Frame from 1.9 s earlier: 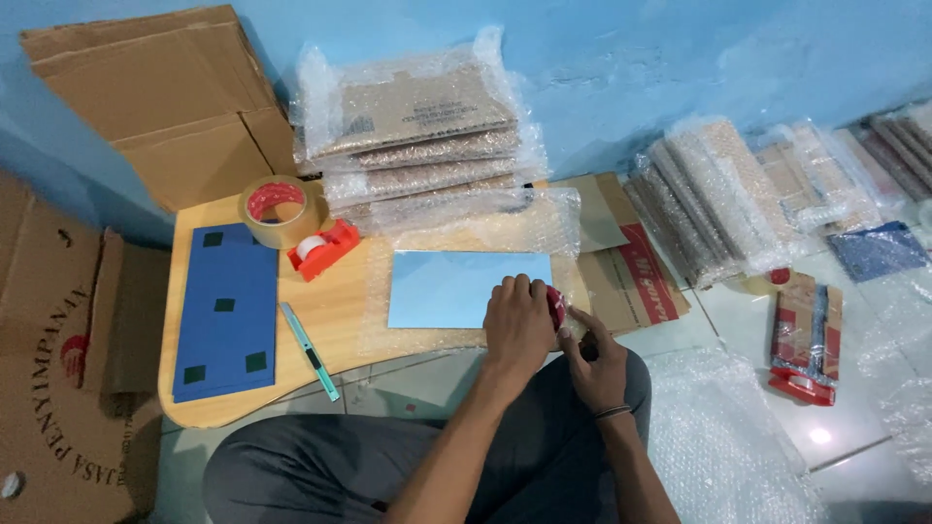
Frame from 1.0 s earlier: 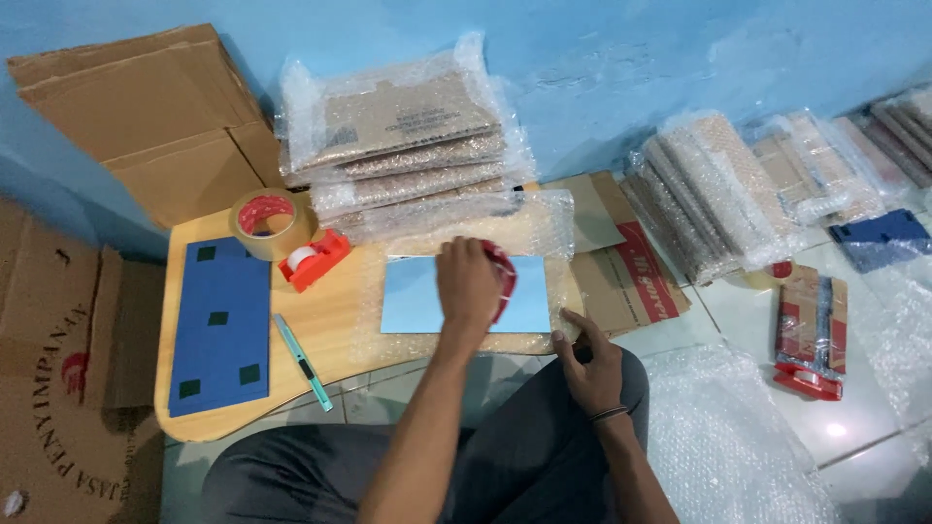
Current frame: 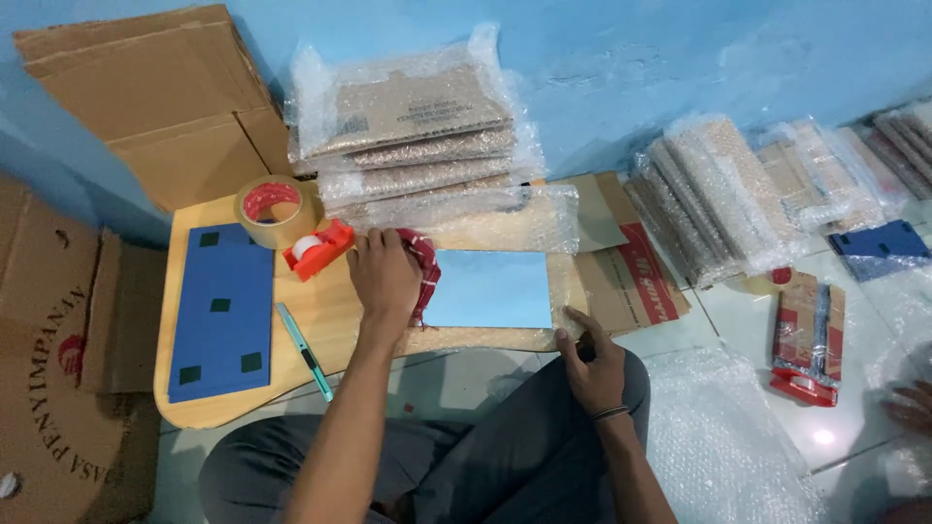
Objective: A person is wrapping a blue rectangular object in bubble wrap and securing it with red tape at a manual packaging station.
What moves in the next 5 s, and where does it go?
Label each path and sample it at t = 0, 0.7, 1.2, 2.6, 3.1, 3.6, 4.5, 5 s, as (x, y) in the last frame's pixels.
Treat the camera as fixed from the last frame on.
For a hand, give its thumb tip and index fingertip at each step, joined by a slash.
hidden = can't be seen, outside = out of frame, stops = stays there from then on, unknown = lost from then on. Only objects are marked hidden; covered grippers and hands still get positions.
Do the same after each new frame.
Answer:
red plaid cloth: (419, 271) (532, 279) (406, 269) (434, 303) (403, 295) (531, 299) (544, 304) (405, 273)
left hand: (407, 254)/(396, 246) (519, 267)/(517, 258) (392, 261)/(383, 252) (424, 297)/(415, 289) (391, 297)/(385, 291) (518, 323)/(522, 285) (534, 299)/(536, 284) (393, 260)/(388, 257)

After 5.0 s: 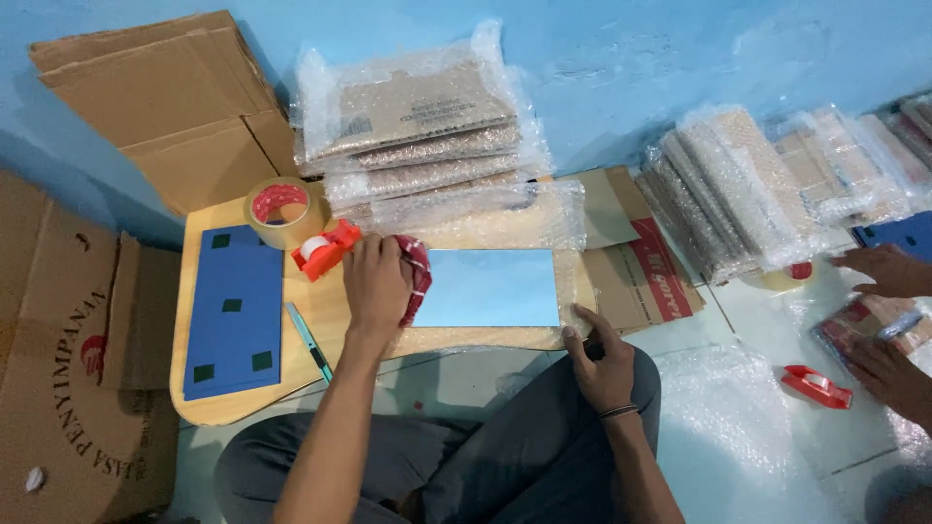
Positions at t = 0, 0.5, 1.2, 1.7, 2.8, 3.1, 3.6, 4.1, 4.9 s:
red plaid cloth: (414, 272) (523, 266) (421, 275) (427, 302) (425, 286) (461, 272) (513, 296) (434, 285) (490, 305)
left hand: (402, 259)/(396, 257) (519, 253)/(516, 249) (409, 265)/(404, 261) (429, 306)/(413, 293) (454, 310)/(428, 284) (522, 299)/(469, 269) (541, 332)/(522, 303) (483, 304)/(439, 283) (511, 337)/(497, 315)

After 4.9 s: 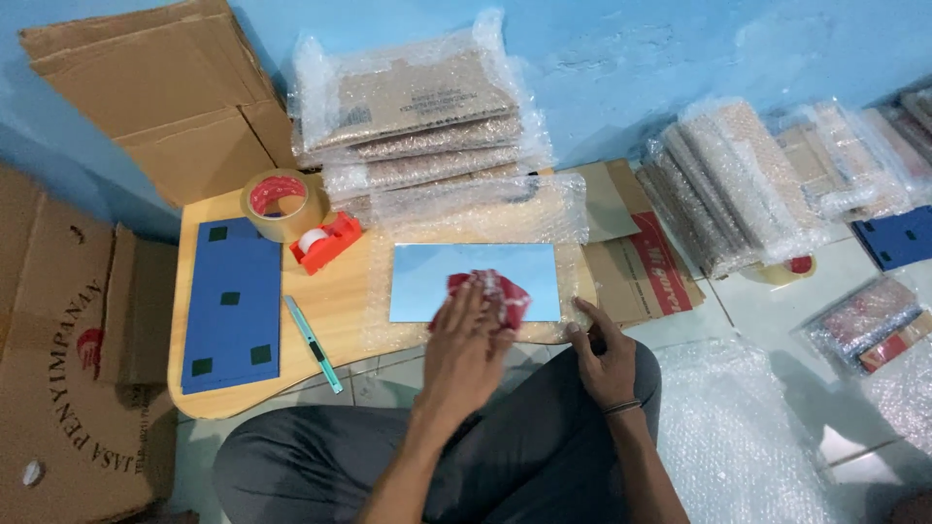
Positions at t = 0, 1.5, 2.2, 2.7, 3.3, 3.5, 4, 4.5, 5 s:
red plaid cloth: (488, 297) (498, 278) (540, 271) (460, 284) (431, 289) (416, 272) (434, 272) (440, 274) (470, 278)
left hand: (509, 329)/(495, 307) (523, 308)/(503, 284) (566, 308)/(550, 277) (482, 314)/(464, 294) (447, 312)/(435, 297) (429, 291)/(417, 270) (482, 291)/(436, 266) (489, 299)/(442, 270) (515, 314)/(474, 279)

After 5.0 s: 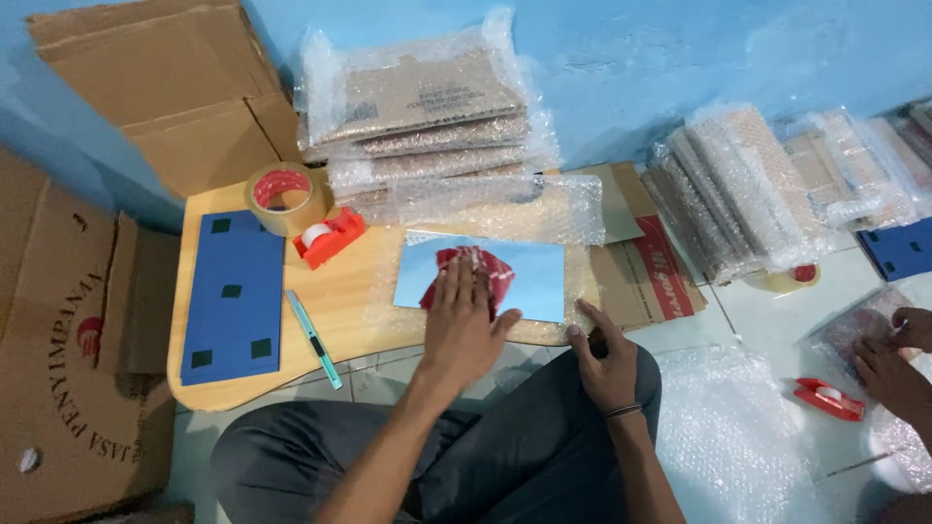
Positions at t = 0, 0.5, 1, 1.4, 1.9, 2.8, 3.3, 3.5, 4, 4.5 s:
red plaid cloth: (475, 274) (490, 274) (434, 242) (552, 268) (431, 248) (454, 259) (533, 273) (546, 283) (425, 265) (555, 283)
left hand: (519, 311)/(478, 275) (534, 309)/(499, 271) (482, 261)/(438, 236) (589, 310)/(558, 266) (472, 268)/(439, 249) (478, 278)/(457, 255) (582, 315)/(542, 273) (576, 328)/(552, 282) (474, 282)/(429, 260) (596, 323)/(565, 278)

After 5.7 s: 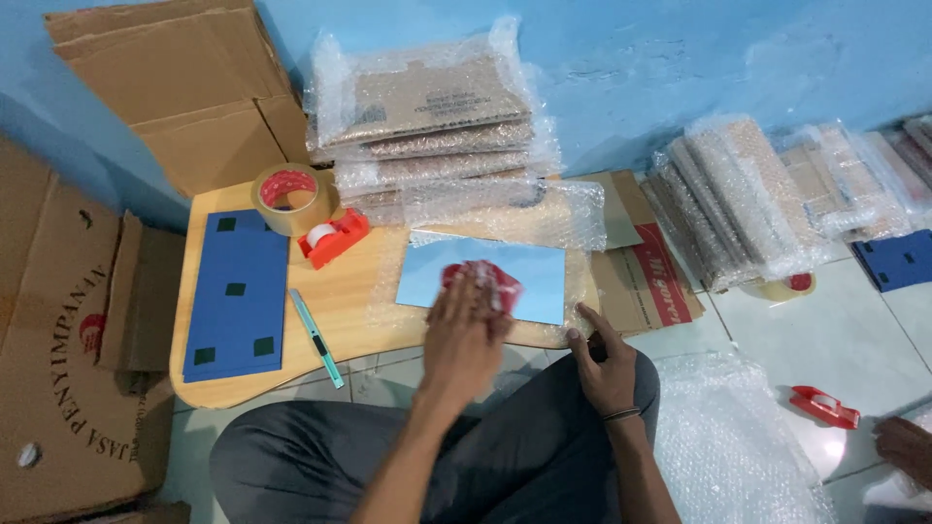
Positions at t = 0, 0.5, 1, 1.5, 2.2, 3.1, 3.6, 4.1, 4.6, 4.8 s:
red plaid cloth: (484, 287) (434, 258) (474, 256) (554, 253) (517, 283) (302, 250) (240, 295) stops
rectangular mirror with blue back: (481, 275) (481, 275) (481, 275) (481, 275) (481, 275) (481, 275) (478, 273) (470, 271) (470, 289) (467, 290)
clear bubble wrap sheet: (492, 234) (492, 234) (492, 234) (492, 234) (492, 234) (492, 234) (492, 231) (478, 229) (467, 246) (466, 244)
left hand: (508, 313)/(487, 284) (486, 274)/(439, 249) (527, 280)/(482, 252) (584, 290)/(564, 251) (541, 317)/(523, 279) (299, 276)/(301, 263) (352, 302)/(339, 263) (407, 320)/(387, 257) (424, 355)/(390, 295) (428, 332)/(411, 281)
right hand: (574, 332)/(580, 306) (573, 332)/(579, 306) (572, 331)/(579, 306) (575, 333)/(582, 308) (573, 332)/(579, 306) (594, 328)/(598, 304) (539, 319)/(555, 242) (536, 320)/(543, 234) (548, 324)/(530, 236) (550, 322)/(533, 240)

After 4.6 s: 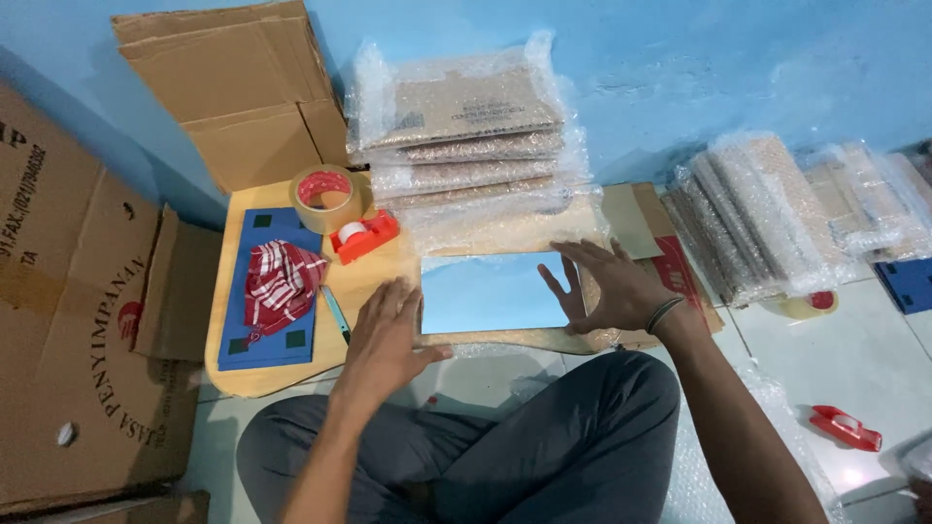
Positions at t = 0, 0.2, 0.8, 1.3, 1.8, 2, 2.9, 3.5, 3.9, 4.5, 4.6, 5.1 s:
rectangular mirror with blue back: (495, 293) (493, 292) (498, 290) (495, 293) (491, 292) (490, 294) (485, 271) (481, 263) (491, 260) (488, 278) (487, 285) (483, 300)
left hand: (448, 355)/(416, 295) (453, 331)/(439, 281) (453, 344)/(458, 257) (444, 340)/(464, 254) (442, 339)/(461, 248) (441, 343)/(459, 248) (430, 232)/(433, 238) (417, 223)/(430, 234) (413, 245)/(432, 247) (385, 286)/(418, 289) (386, 291)/(419, 291) (398, 302)/(431, 307)
right hand: (570, 331)/(555, 243) (572, 329)/(558, 248) (570, 333)/(552, 243) (565, 340)/(549, 246) (567, 334)/(557, 245) (568, 335)/(559, 243) (574, 318)/(568, 211) (570, 297)/(571, 201) (554, 283)/(575, 223) (580, 300)/(552, 233) (575, 310)/(544, 238) (573, 351)/(533, 263)

